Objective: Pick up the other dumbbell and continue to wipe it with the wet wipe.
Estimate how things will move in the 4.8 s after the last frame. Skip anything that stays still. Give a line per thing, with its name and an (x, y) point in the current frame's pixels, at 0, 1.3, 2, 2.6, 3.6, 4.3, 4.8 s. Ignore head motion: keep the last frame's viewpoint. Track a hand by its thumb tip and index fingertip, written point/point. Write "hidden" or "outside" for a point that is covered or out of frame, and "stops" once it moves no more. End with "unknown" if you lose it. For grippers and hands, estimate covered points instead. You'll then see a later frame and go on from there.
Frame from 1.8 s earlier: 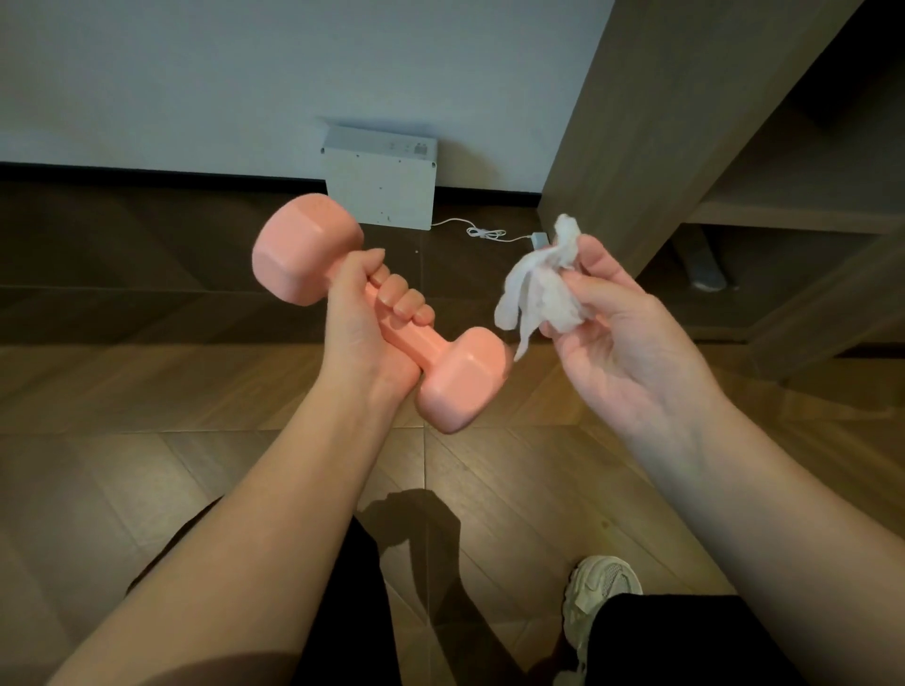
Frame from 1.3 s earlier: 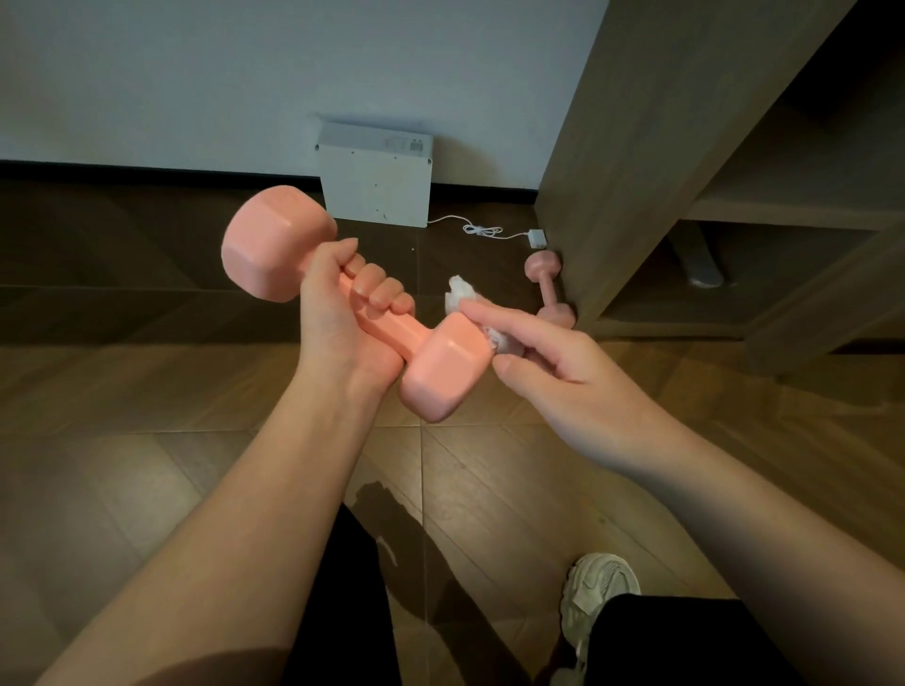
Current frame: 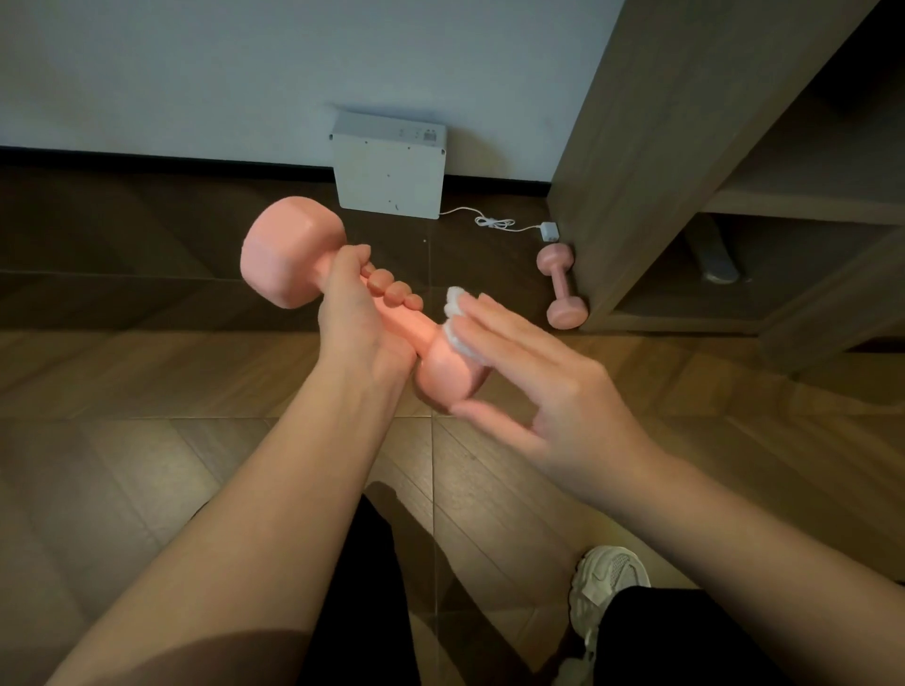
pink dumbbell: (376, 307) (384, 303) (389, 286) (408, 300) (433, 307) (456, 300) (423, 311)
white wet wipe: (458, 324) (467, 323) (497, 328) (487, 353) (480, 363) (512, 359) (490, 365)
left hand: (381, 248)/(377, 269) (383, 246)/(374, 271) (393, 218)/(385, 254) (440, 247)/(418, 281) (468, 260)/(454, 287) (480, 271)/(481, 263) (457, 243)/(439, 279)
right hand: (457, 397)/(461, 308) (462, 371)/(461, 297) (484, 361)/(486, 302) (495, 373)/(470, 339) (460, 432)/(457, 360) (492, 419)/(483, 350) (493, 427)/(462, 364)

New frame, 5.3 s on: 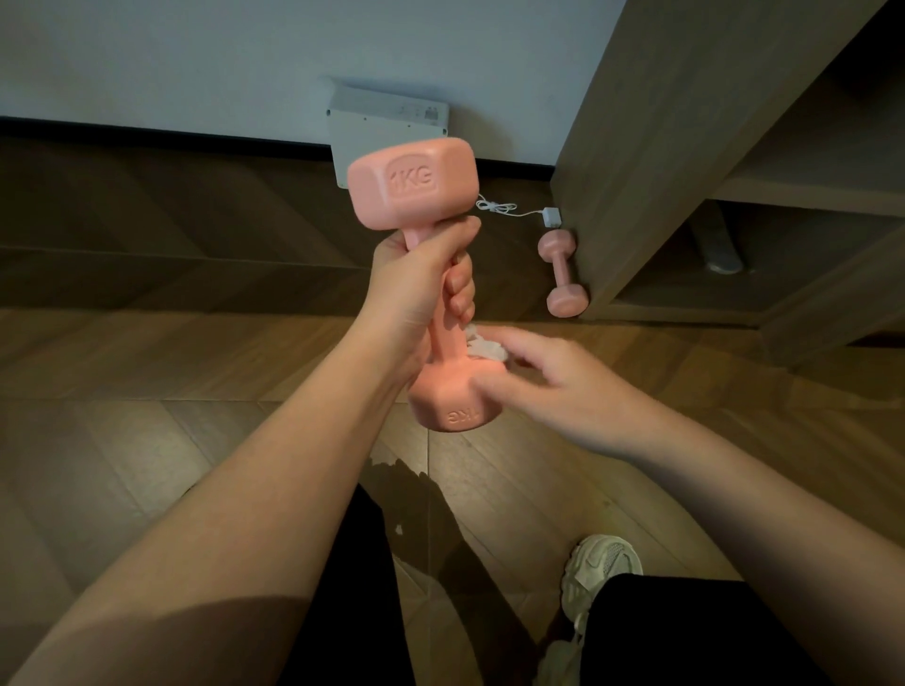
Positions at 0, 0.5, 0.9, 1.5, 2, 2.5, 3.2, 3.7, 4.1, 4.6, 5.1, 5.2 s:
pink dumbbell: (438, 290) (428, 304) (430, 298) (442, 307) (417, 302) (426, 303) (434, 305) (441, 314) (425, 313) (437, 302) (415, 300) (420, 302)
white wet wipe: (484, 347) (468, 358) (487, 359) (478, 361) (472, 358) (469, 331) (477, 356) (478, 350) (462, 377) (481, 350) (461, 356) (467, 358)
left hand: (477, 227)/(461, 261) (454, 244)/(450, 256) (466, 229)/(446, 269) (481, 250)/(474, 277) (446, 235)/(440, 264) (456, 250)/(440, 255) (469, 250)/(455, 271) (479, 259)/(472, 272) (458, 256)/(450, 270) (469, 242)/(463, 256) (451, 238)/(441, 260) (456, 239)/(448, 258)
right hand: (466, 378)/(455, 329) (444, 453)/(448, 341) (461, 436)/(455, 367) (464, 434)/(460, 346) (464, 424)/(458, 347) (464, 415)/(461, 332) (492, 400)/(455, 336) (485, 352)/(485, 345) (450, 424)/(453, 372) (452, 433)/(457, 367) (457, 408)/(445, 346) (472, 371)/(460, 352)

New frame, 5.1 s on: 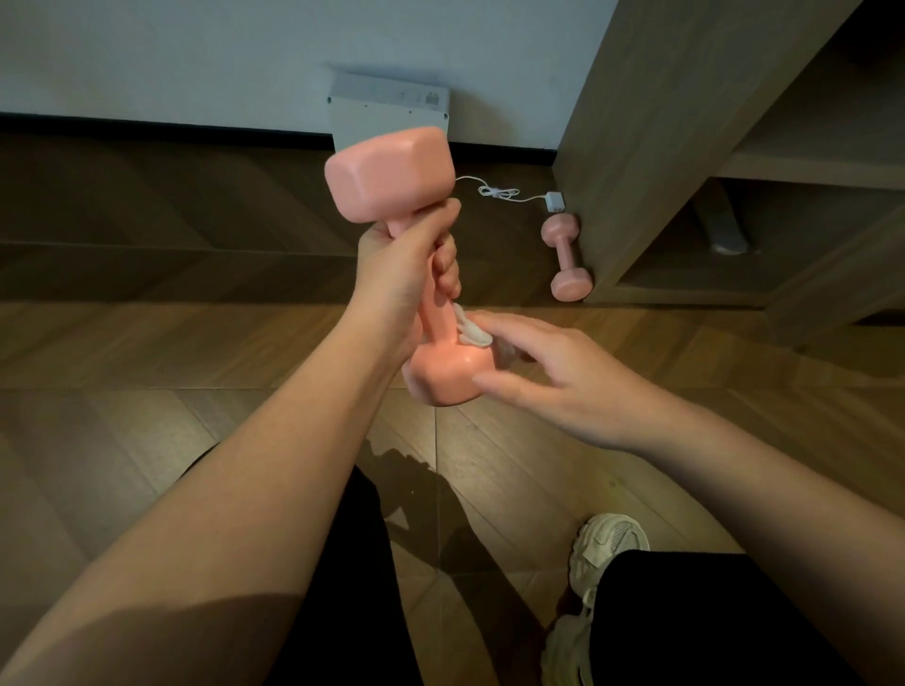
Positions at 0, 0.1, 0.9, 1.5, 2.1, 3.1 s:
left hand: (458, 212)/(449, 233) (464, 213)/(456, 231) (463, 218)/(455, 241) (445, 217)/(440, 232) (450, 199)/(439, 224) (472, 199)/(459, 218)
right hand: (468, 380)/(455, 321) (481, 344)/(470, 326) (469, 337)/(450, 314) (439, 424)/(448, 320) (464, 403)/(459, 322) (465, 396)/(452, 297)

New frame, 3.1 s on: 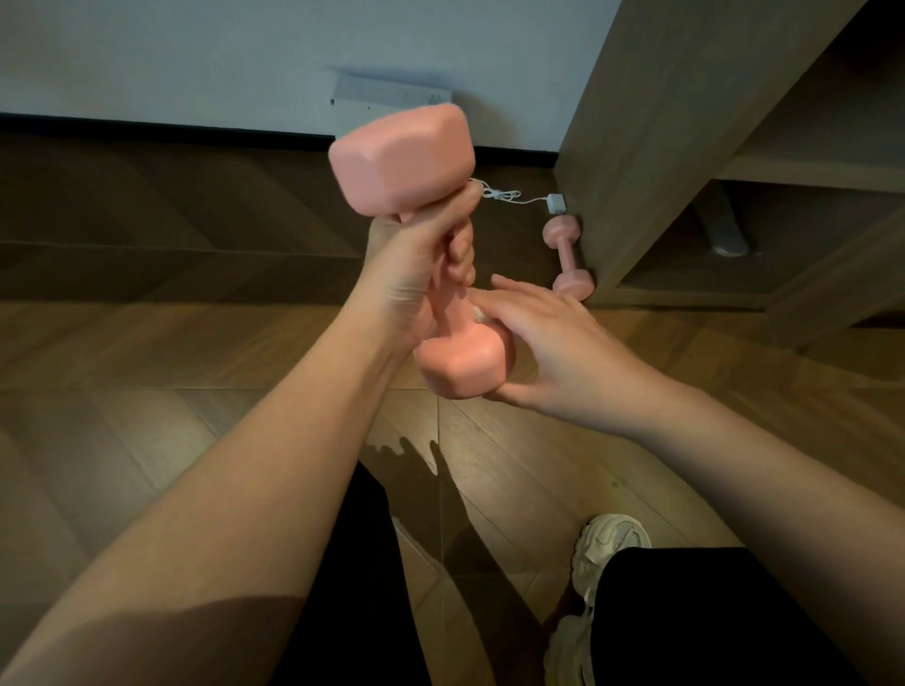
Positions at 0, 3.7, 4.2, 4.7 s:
pink dumbbell: (438, 263) hidden hidden (461, 326)
white wet wipe: (479, 314) (534, 215) (541, 251) (578, 264)
right hand: (471, 394)/(459, 297) (560, 241)/(535, 206) (570, 272)/(535, 224) (534, 342)/(548, 233)

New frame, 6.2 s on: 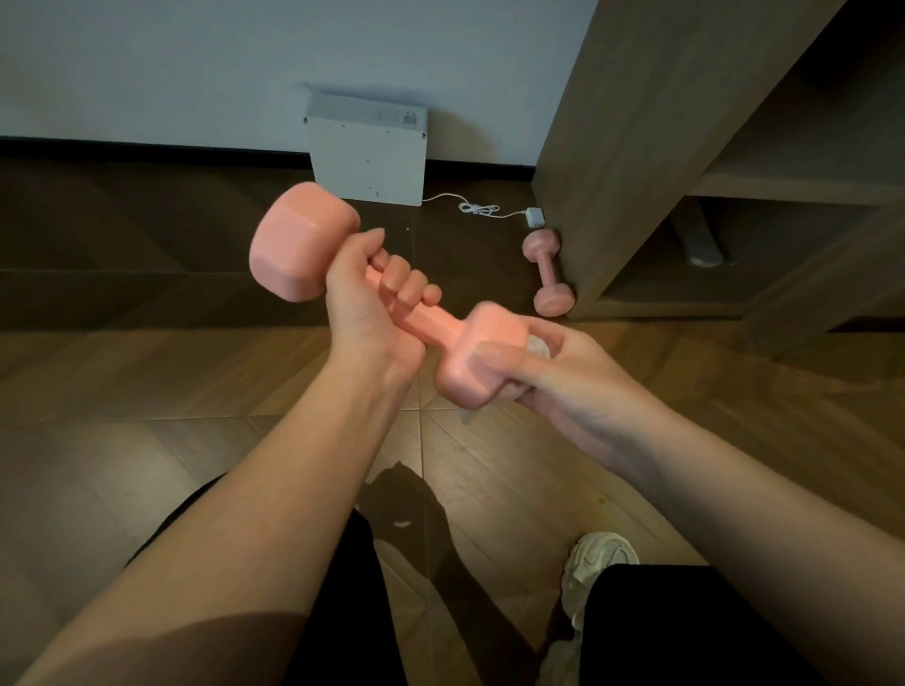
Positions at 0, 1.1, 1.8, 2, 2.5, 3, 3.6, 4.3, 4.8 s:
pink dumbbell: (396, 300) (393, 307) (414, 303) (402, 292) (382, 295) (388, 296) (390, 284) (403, 272) (377, 281)
white wet wipe: (534, 348) (497, 323) (515, 297) (505, 307) (511, 317) (509, 300) (515, 299) (518, 273) (489, 326)
left hand: (393, 236)/(387, 266) (398, 247)/(390, 269) (416, 241)/(415, 259) (409, 227)/(403, 256) (388, 235)/(385, 259) (391, 237)/(392, 255) (392, 217)/(390, 247) (408, 212)/(405, 233) (380, 211)/(377, 249)
right hand: (481, 351)/(475, 322) (453, 411)/(469, 312) (464, 375)/(481, 310) (479, 367)/(467, 332) (483, 347)/(482, 306) (447, 380)/(484, 273) (493, 330)/(481, 293) (451, 369)/(487, 270) (456, 351)/(467, 272)

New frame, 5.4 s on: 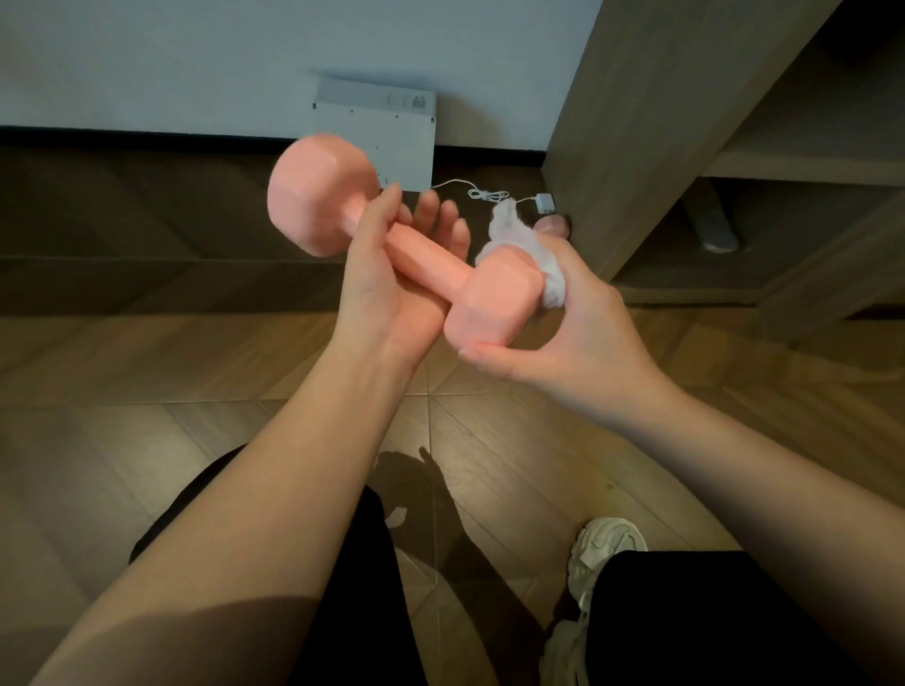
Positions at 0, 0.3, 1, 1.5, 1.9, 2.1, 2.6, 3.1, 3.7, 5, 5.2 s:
pink dumbbell: (410, 250) (393, 255) (399, 250) (380, 264) (394, 271) (417, 279) (436, 277) (446, 300) (480, 310) (466, 303) (480, 313)
white wet wipe: (525, 248) (503, 266) (512, 250) (490, 296) (483, 339) (492, 355) (501, 350) (492, 348) (517, 373) (504, 382) (511, 404)
left hand: (413, 188)/(412, 211) (395, 190)/(394, 228) (406, 180)/(406, 204) (398, 198)/(391, 229) (427, 217)/(414, 237) (457, 231)/(437, 254) (476, 238)/(455, 267) (484, 238)/(468, 243) (540, 274)/(525, 275) (417, 184)/(522, 251) (428, 178)/(557, 265)
right hand: (456, 346)/(496, 233) (456, 343)/(471, 264) (457, 346)/(479, 260) (467, 326)/(469, 253) (503, 326)/(468, 304) (502, 323)/(472, 319) (482, 342)/(460, 361) (487, 354)/(477, 352) (488, 345)/(468, 361) (485, 347)/(455, 371) (479, 348)/(453, 382)

